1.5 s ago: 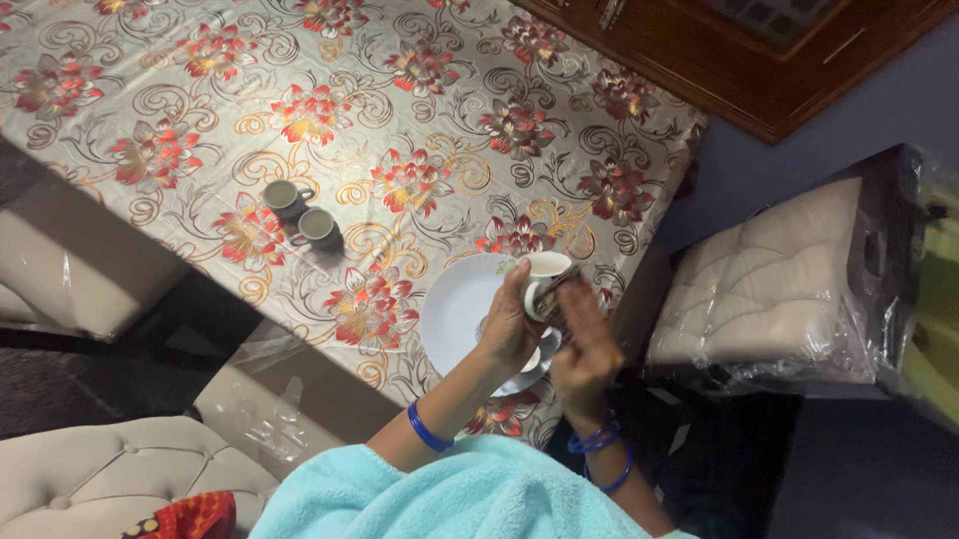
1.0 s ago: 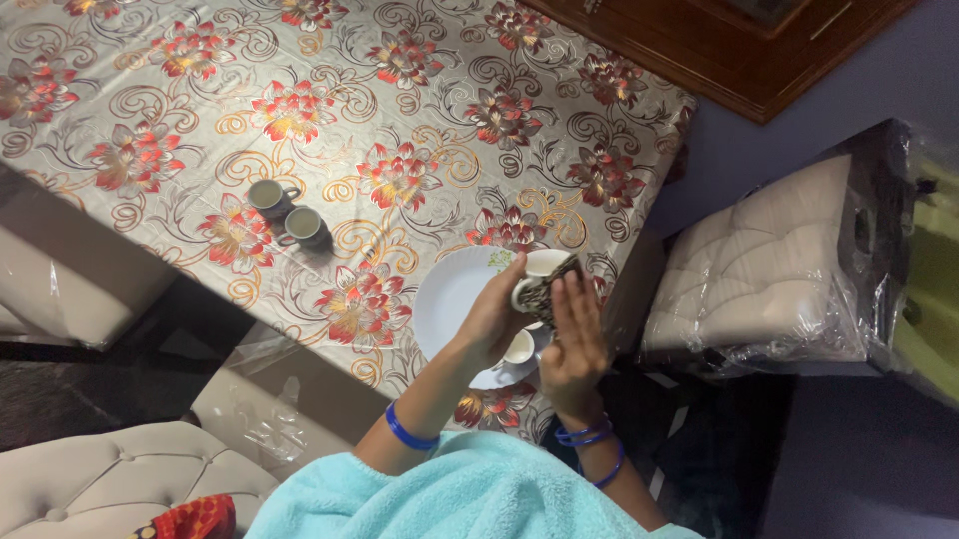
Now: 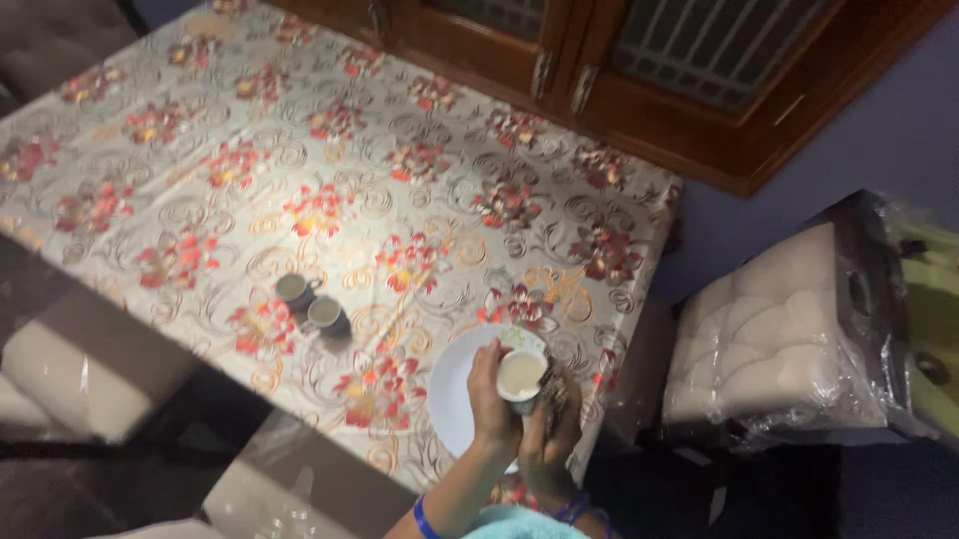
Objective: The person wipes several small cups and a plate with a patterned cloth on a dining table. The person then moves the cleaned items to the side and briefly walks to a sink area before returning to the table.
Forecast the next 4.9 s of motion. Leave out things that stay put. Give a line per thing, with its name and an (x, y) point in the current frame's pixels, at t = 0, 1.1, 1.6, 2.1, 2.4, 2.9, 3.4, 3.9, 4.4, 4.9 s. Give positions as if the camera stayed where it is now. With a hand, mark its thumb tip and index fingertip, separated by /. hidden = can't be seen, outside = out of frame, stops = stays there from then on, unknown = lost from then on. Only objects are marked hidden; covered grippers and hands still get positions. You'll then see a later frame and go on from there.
dark patterned cloth: (551, 404) (583, 387) (561, 397) (570, 384) (546, 413) (573, 412) (612, 388) (563, 440) (557, 425) hidden
small white and blue cup: (521, 377) (538, 385) (518, 373) (530, 385) (520, 379) (539, 404) (517, 382) (535, 399) (554, 417) hidden
left hand: (489, 346)/(505, 354) (520, 359)/(540, 363) (503, 353)/(524, 346) (517, 366)/(532, 358) (513, 371)/(525, 354) (532, 395)/(548, 377) (480, 338)/(522, 363) (570, 407)/(544, 432) (579, 421)/(552, 408) (564, 398)/(544, 415)
right hand: (542, 400)/(562, 371) (572, 380)/(573, 350) (551, 402)/(553, 383) (545, 400)/(542, 387) (540, 428)/(535, 402) (558, 420)/(547, 396) (607, 392)/(614, 384) (557, 462)/(555, 458) (550, 419)/(543, 429) (549, 456)/(550, 444)

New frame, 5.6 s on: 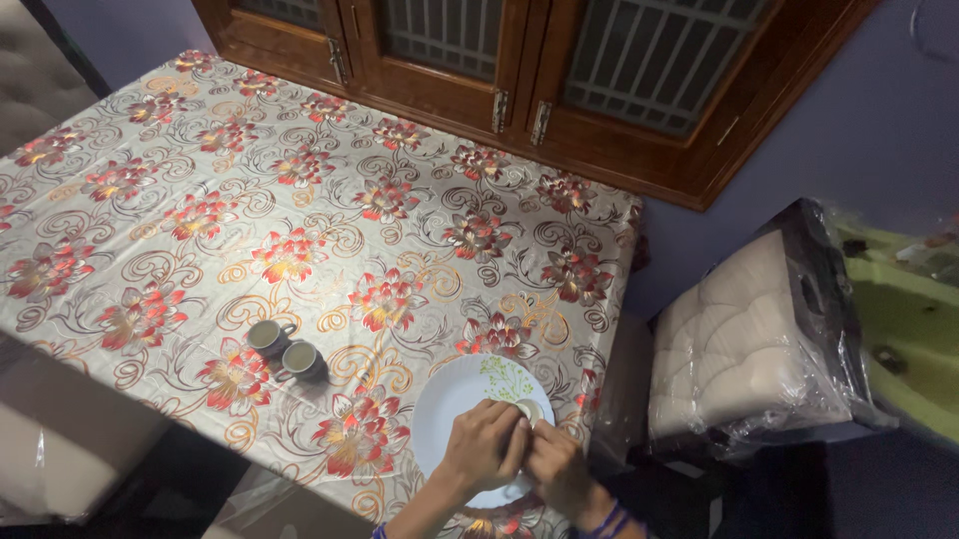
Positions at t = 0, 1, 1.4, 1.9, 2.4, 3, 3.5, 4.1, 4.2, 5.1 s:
dark patterned cloth: hidden hidden hidden hidden (502, 464) (574, 406) (605, 397) (579, 387) (581, 388) (575, 439)
small white and blue cup: hidden (507, 440) (508, 434) (493, 451) (459, 454) (355, 372) (349, 328) (358, 329) (359, 331) (376, 366)
left hand: (523, 427)/(517, 427) (507, 402)/(522, 410) (521, 429)/(507, 417) (506, 482)/(511, 441) (471, 489)/(478, 426) (411, 391)/(371, 371) (396, 345)/(363, 337) (404, 355)/(373, 343) (405, 358)/(373, 345) (493, 468)/(481, 413)
right hand: (520, 465)/(526, 457) (533, 459)/(530, 448) (508, 442)/(503, 444) (524, 482)/(523, 471) (487, 477)/(473, 471) (572, 405)/(569, 396) (608, 402)/(603, 396) (580, 390)/(577, 383) (582, 391)/(579, 384) (573, 438)/(567, 423)

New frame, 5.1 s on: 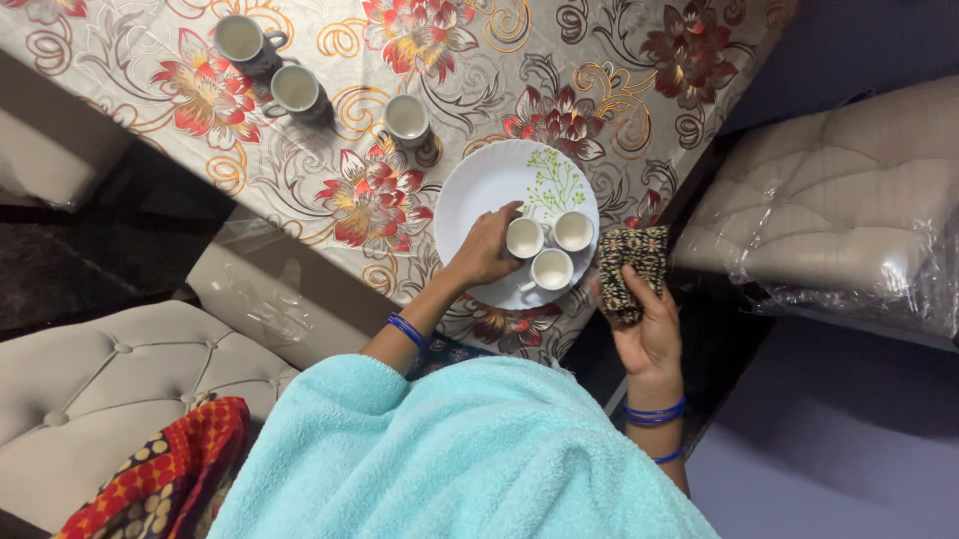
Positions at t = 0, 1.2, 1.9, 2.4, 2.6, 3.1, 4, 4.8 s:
dark patterned cloth: (631, 269) (547, 303) (616, 267) (542, 272) (566, 266) (592, 275) (599, 291) (576, 287)
small white and blue cup: (523, 238) (534, 282) (519, 222) (526, 205) (536, 223) (559, 250) (574, 263) (546, 287)
left hand: (519, 264)/(520, 206) (519, 293)/(541, 254) (544, 235)/(520, 186) (531, 220)/(550, 208) (546, 242)/(564, 222) (581, 287)/(578, 217) (569, 267)/(591, 243) (544, 328)/(561, 273)
right hand: (630, 269)/(627, 250) (534, 300)/(530, 298) (610, 289)/(616, 259) (576, 302)/(563, 246) (591, 281)/(588, 239) (601, 288)/(590, 282) (598, 295)/(608, 317) (567, 297)/(583, 302)

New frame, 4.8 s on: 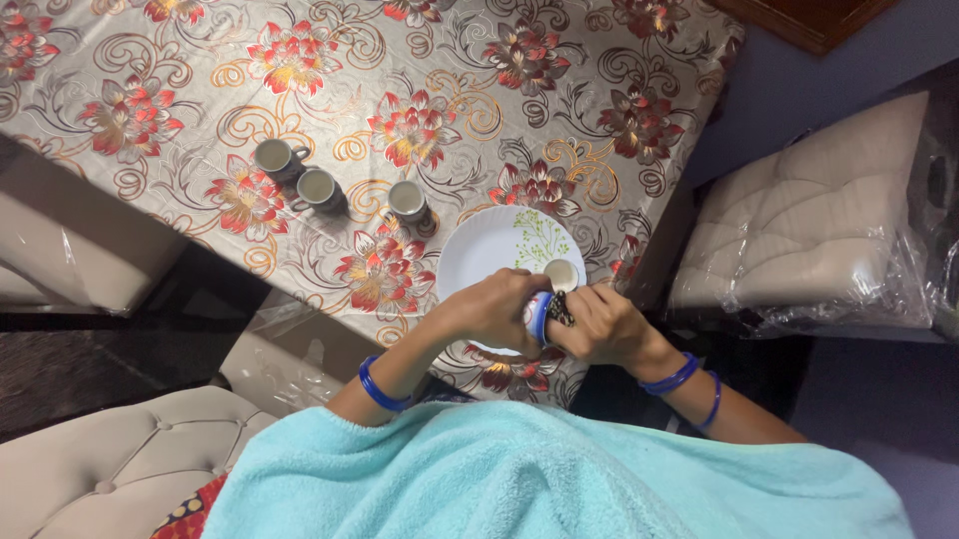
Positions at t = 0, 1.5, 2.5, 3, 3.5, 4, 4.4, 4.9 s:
dark patterned cloth: (560, 308) (549, 316) (564, 303) (593, 298) (589, 295) (618, 275) (604, 258) (544, 315)
small white and blue cup: (536, 314) (535, 296) (542, 307) (559, 277) (536, 268) (516, 266) (527, 267) (514, 261)
left hand: (535, 347)/(545, 298) (527, 313)/(536, 263) (543, 337)/(554, 277) (542, 274)/(558, 244) (559, 287)/(551, 255) (524, 265)/(536, 251) (528, 271)/(535, 247) (534, 263)/(530, 240)
right hand: (553, 318)/(568, 321) (535, 315)/(543, 301) (568, 311)/(561, 310) (586, 294)/(577, 299) (584, 313)/(577, 293) (613, 290)/(606, 270) (601, 273)/(594, 247) (549, 324)/(556, 280)

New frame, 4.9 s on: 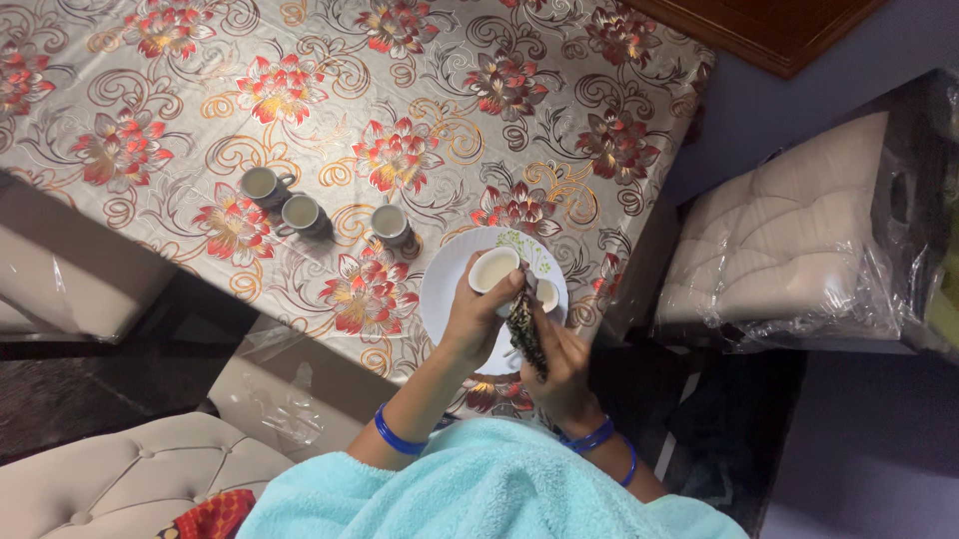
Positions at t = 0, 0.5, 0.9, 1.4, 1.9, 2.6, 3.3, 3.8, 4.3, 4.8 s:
dark patterned cloth: (526, 326) (541, 300) (552, 289) (581, 277) (542, 277) (532, 327) (544, 281) (568, 297) (617, 315) (607, 299)
small white and blue cup: (496, 275) (504, 289) (511, 289) (552, 297) (533, 311) (507, 287) (502, 290) (427, 206) (383, 166) (385, 169)
left hand: (515, 276)/(511, 256) (529, 298)/(518, 270) (531, 312)/(518, 252) (552, 293)/(532, 266) (539, 301)/(522, 286) (544, 300)/(514, 256) (534, 302)/(508, 255) (462, 210)/(418, 186) (414, 173)/(372, 162) (413, 181)/(371, 160)
right hand: (532, 336)/(536, 292) (550, 327)/(550, 276) (566, 319)/(540, 280) (605, 279)/(577, 264) (558, 277)/(535, 286) (549, 294)/(525, 286) (551, 276)/(530, 275) (586, 284)/(553, 277) (622, 303)/(603, 286) (641, 283)/(606, 266)

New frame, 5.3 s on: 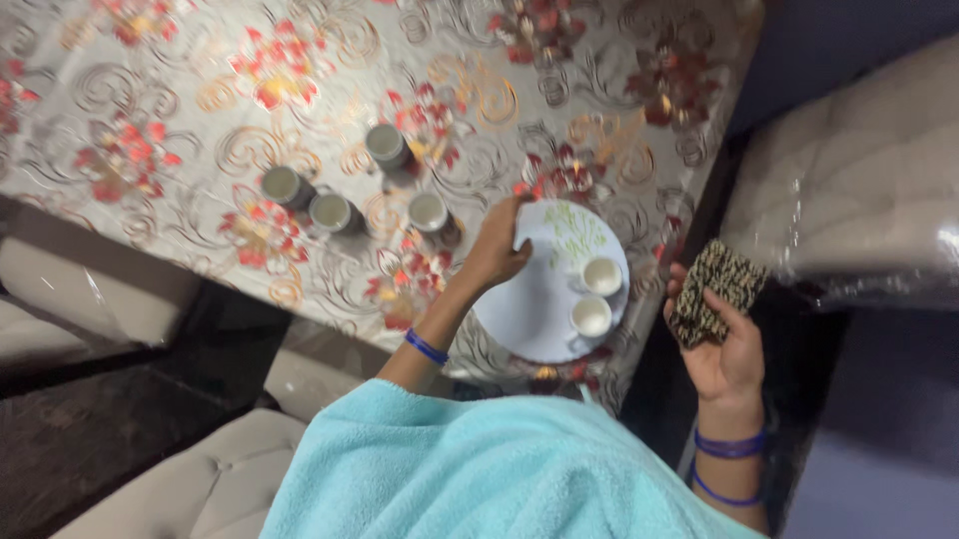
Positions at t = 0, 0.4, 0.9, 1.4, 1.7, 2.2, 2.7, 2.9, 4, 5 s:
dark patterned cloth: (716, 292) (734, 332) (697, 333) (688, 304) (673, 303) (620, 356) (640, 358) (638, 364) (630, 389) (620, 368)
small white and blue cup: (601, 277) (601, 277) (585, 262) (590, 296) (586, 314) (592, 362) (625, 393) (633, 388) (633, 411) (618, 390)
left hand: (528, 242)/(529, 195) (575, 291)/(615, 245) (580, 288)/(589, 240) (594, 319)/(597, 260) (551, 285)/(591, 266) (610, 319)/(618, 324) (651, 398)/(642, 358) (654, 364)/(649, 349) (632, 364)/(643, 332) (614, 328)/(622, 330)
right hand: (710, 295)/(695, 269) (730, 333)/(714, 310) (713, 327)/(693, 312) (688, 304)/(710, 290) (674, 304)/(694, 290) (628, 381)/(611, 377) (619, 350)/(612, 345) (637, 369)/(637, 357) (631, 380)/(626, 371) (616, 369)/(610, 362)

